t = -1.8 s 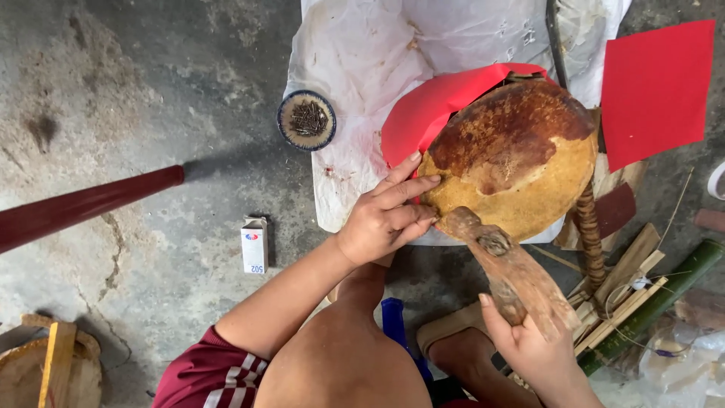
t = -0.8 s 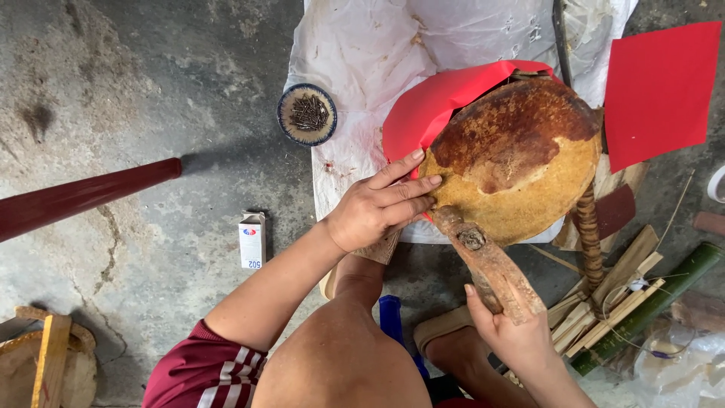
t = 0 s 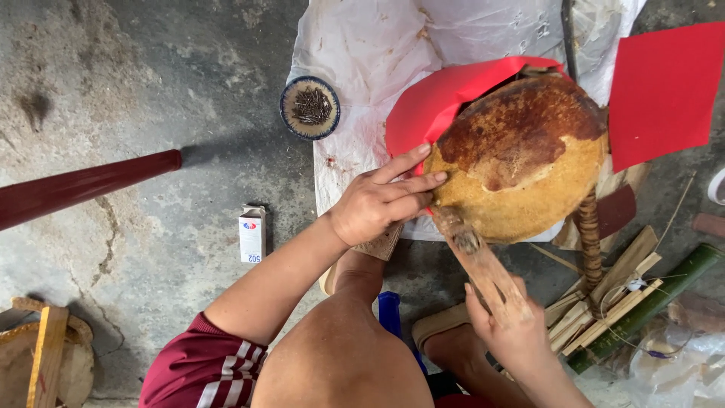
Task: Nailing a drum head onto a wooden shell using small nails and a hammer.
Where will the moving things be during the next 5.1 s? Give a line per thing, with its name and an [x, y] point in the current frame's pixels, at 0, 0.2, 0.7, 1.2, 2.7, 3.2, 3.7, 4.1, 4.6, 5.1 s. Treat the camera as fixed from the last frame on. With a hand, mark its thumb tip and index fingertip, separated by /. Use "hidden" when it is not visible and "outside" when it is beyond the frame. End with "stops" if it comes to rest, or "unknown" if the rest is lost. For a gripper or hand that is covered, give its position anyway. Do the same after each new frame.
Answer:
rusty claw hammer with wooden handle: [478, 266] [494, 266] [506, 271] [533, 274] [534, 228] [542, 258] [496, 258] [496, 258] [513, 258] [511, 253]
left hand: [427, 205]/[422, 204] [428, 204]/[424, 201] [427, 204]/[422, 202] [428, 200]/[425, 198] [450, 207]/[444, 202] [440, 204]/[440, 207] [435, 204]/[433, 207] [435, 204]/[432, 209] [444, 205]/[448, 204] [441, 211]/[445, 205]
right hand: [471, 292]/[473, 266] [475, 289]/[483, 255] [478, 290]/[498, 256] [493, 298]/[515, 284] [482, 250]/[499, 234] [500, 286]/[514, 303] [519, 307]/[477, 284] [476, 293]/[498, 264] [485, 292]/[512, 294] [484, 289]/[526, 269]

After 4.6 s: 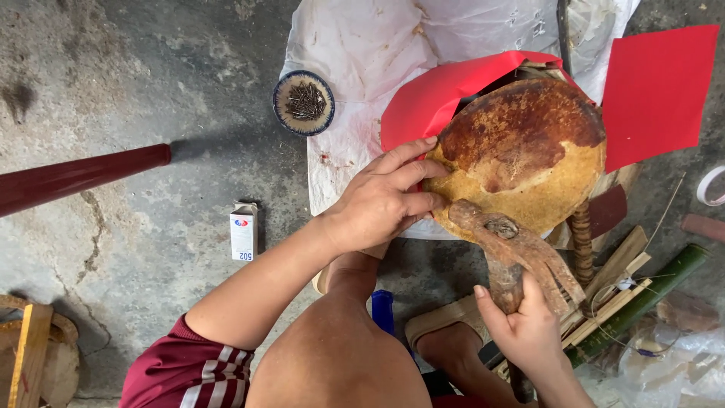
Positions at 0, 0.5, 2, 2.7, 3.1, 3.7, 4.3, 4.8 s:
rusty claw hammer with wooden handle: [506, 258] [504, 254] [479, 262] [509, 283] [510, 277] [477, 261] [508, 265] [496, 257]
left hand: [438, 205]/[443, 204] [435, 211]/[439, 205] [435, 207]/[437, 203] [434, 207]/[437, 201] [435, 209]/[438, 202] [431, 208]/[432, 202] [435, 209]/[438, 200] [430, 206]/[443, 186]
right hand: [478, 292]/[505, 295] [477, 289]/[518, 270] [463, 277]/[462, 242] [466, 293]/[479, 269] [467, 290]/[475, 266] [460, 283]/[478, 254] [474, 285]/[492, 273] [466, 285]/[513, 279]

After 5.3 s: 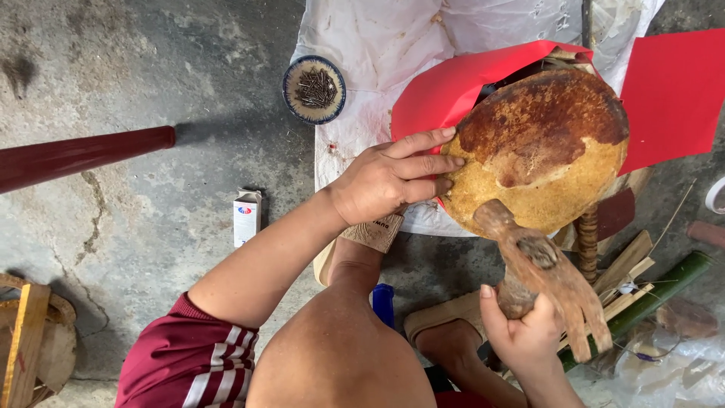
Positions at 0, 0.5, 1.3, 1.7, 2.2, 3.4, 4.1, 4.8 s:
rusty claw hammer with wooden handle: [530, 274] [518, 280] [528, 281] [515, 276] [496, 255] [641, 226] [611, 226] [611, 226]
drum shell wrapped in red paper: [437, 99] [438, 99] [437, 99] [440, 100] [439, 100] [448, 93] [468, 80] [478, 66]
left hand: [440, 182]/[450, 185] [438, 187]/[449, 185] [438, 193]/[452, 160] [438, 189]/[453, 165] [436, 189]/[448, 178] [416, 165]/[422, 133] [430, 134]/[435, 119] [441, 124]/[457, 104]
right hand: [483, 289]/[497, 298] [475, 290]/[492, 274] [484, 287]/[500, 265] [480, 286]/[493, 260] [471, 281]/[502, 252] [600, 236]/[634, 231] [606, 209]/[605, 192] [571, 116]/[603, 94]

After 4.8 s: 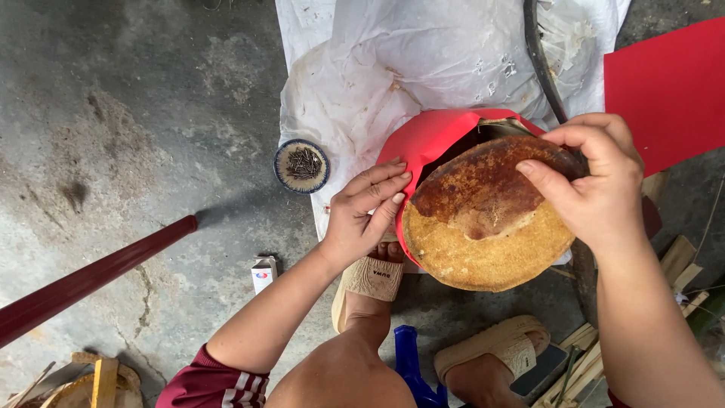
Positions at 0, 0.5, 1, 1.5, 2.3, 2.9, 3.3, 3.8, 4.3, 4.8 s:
left hand: [398, 196]/[407, 178] [400, 202]/[415, 181] [409, 190]/[413, 180] [410, 190]/[413, 185] [426, 196]/[412, 181] [418, 185]/[408, 165] [422, 181]/[414, 154] [425, 180]/[420, 153] [423, 174]/[425, 155] [421, 174]/[422, 157]
right hand: [525, 163]/[550, 140] [520, 152]/[540, 138] [513, 148]/[534, 132] [491, 172]/[503, 123] [462, 150]/[465, 138] [463, 150]/[463, 136] [458, 149]/[452, 132] [444, 169]/[449, 127] [437, 171]/[445, 126] [418, 195]/[430, 171]

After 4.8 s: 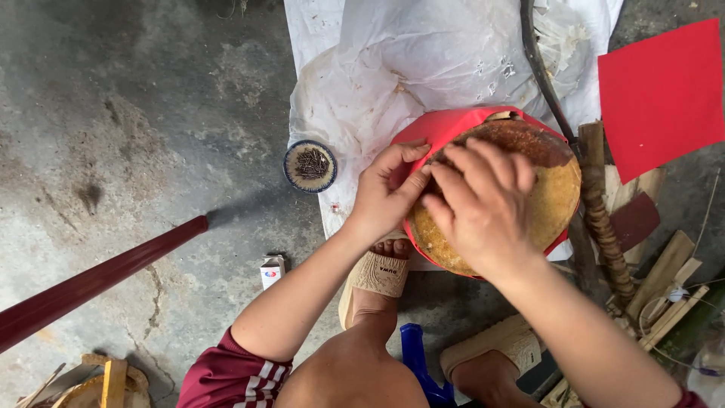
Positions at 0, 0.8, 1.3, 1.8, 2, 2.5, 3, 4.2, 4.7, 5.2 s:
left hand: [428, 170]/[428, 154] [295, 160]/[298, 158] [309, 172]/[302, 166] [302, 173]/[302, 173] [332, 179]/[330, 158] [423, 189]/[429, 183] [426, 181]/[433, 174] [429, 191]/[429, 183] [428, 194]/[437, 187] [424, 200]/[423, 199]
right hand: [426, 189]/[436, 165] [409, 211]/[440, 157] [410, 213]/[441, 158] [408, 212]/[441, 155] [409, 211]/[441, 157] [408, 211]/[443, 157] [408, 211]/[443, 158] [423, 242]/[443, 164] [424, 242]/[442, 165] [431, 204]/[437, 193]

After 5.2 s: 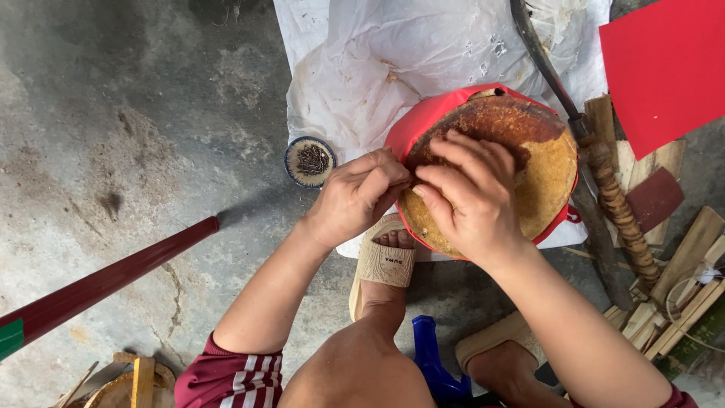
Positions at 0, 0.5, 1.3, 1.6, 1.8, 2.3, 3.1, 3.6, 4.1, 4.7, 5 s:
rusty claw hammer with wooden handle: [598, 236] [598, 236] [598, 236] [598, 236] [598, 236] [589, 207] [700, 226] [467, 232] [474, 222] [469, 217] [471, 214]
right hand: [415, 184]/[420, 173] [411, 180]/[411, 180] [410, 179]/[409, 184] [458, 187]/[461, 171] [642, 157]/[641, 155] [569, 201]/[592, 184] [661, 240]/[658, 223] [464, 255]/[452, 238] [444, 248]/[454, 224] [455, 250]/[459, 229] [449, 241]/[453, 212]

